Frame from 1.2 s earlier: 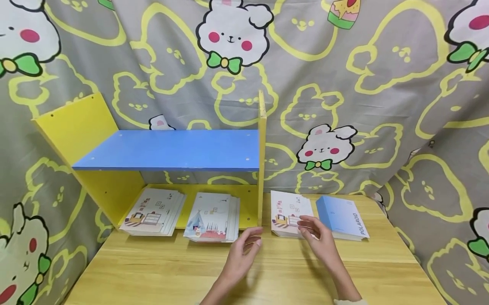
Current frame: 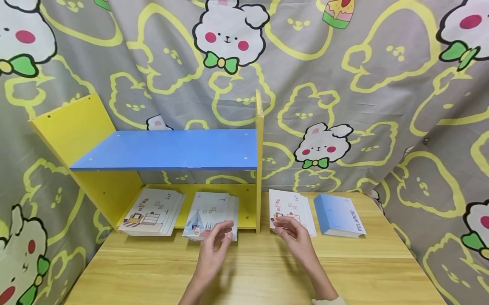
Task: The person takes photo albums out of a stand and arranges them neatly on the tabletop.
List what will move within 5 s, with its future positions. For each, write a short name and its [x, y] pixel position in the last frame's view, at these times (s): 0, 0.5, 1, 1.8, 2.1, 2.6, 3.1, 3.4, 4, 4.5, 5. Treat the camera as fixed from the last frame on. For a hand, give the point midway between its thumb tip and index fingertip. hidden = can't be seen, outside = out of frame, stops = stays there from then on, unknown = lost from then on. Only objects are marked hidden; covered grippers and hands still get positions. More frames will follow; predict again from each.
left hand: [233, 231] [221, 230] [207, 226] [191, 221] [186, 221] [184, 222] [186, 224] [187, 224] [191, 224] stops
right hand: [278, 226] [272, 228] [264, 229] [253, 228] [248, 228] [244, 227] [240, 229] [238, 229] [232, 229] [227, 229] [224, 229]

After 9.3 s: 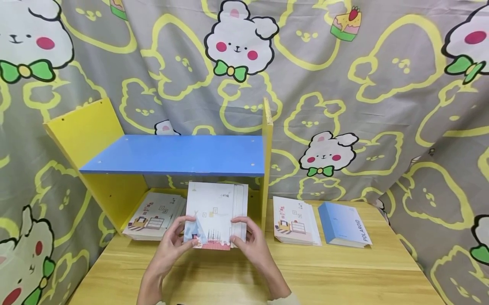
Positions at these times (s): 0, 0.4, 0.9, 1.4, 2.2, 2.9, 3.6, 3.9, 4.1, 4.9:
stack of white photo albums with blue tent cover: [216, 215] [217, 214] [218, 213] [220, 212] [221, 211] [227, 208] [232, 206] [235, 206] [240, 207] [253, 209]
left hand: [194, 233] [195, 233] [195, 233] [196, 233] [196, 233] [202, 230] [208, 229] [210, 229] [215, 230] [227, 232]
right hand: [230, 232] [232, 232] [234, 231] [236, 231] [238, 232] [245, 229] [253, 227] [256, 227] [260, 228] [273, 228]

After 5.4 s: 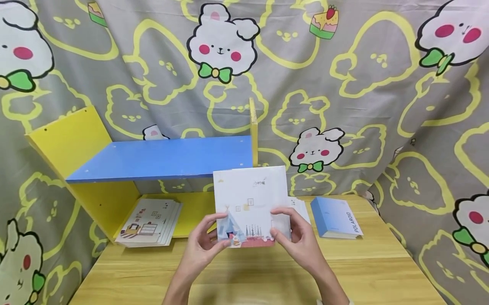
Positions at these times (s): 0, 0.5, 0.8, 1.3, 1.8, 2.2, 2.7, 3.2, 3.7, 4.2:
stack of white photo albums with blue tent cover: [252, 207] [259, 206] [262, 207] [271, 209] [280, 211] [286, 212] [294, 213] [302, 222] [310, 224] [315, 228]
left hand: [227, 231] [233, 227] [237, 228] [247, 229] [256, 230] [261, 230] [270, 233] [279, 239] [288, 241] [295, 245]
right hand: [272, 222] [280, 222] [284, 221] [293, 222] [301, 225] [307, 227] [316, 231] [325, 237] [333, 240] [339, 244]

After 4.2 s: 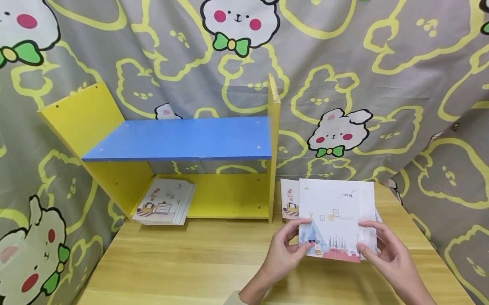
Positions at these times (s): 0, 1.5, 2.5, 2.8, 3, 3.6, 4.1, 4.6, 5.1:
stack of white photo albums with blue tent cover: [337, 219] [354, 238] [367, 248] [371, 251] [372, 252] [376, 256] [382, 260] [384, 261] [385, 263]
left hand: [315, 236] [335, 250] [348, 259] [349, 262] [352, 264] [357, 270] [361, 274] [364, 276] [366, 276]
right hand: [362, 238] [381, 249] [394, 259] [397, 260] [398, 261] [401, 264] [405, 269] stops

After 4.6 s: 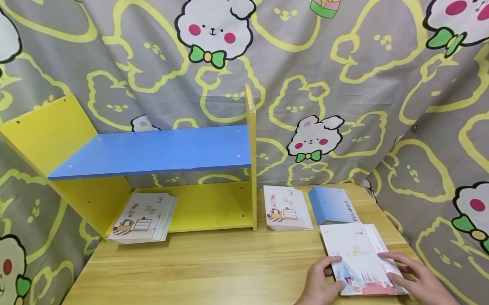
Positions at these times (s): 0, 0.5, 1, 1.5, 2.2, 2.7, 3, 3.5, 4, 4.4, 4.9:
left hand: [346, 274] [348, 274] [348, 274] [348, 274] [341, 271] [329, 264] [319, 260] [298, 248] [277, 236] [264, 233] [246, 226]
right hand: [384, 266] [385, 266] [385, 268] [383, 272] [378, 260] [364, 243] [359, 236] [342, 225] [324, 218] [312, 216] [302, 216]

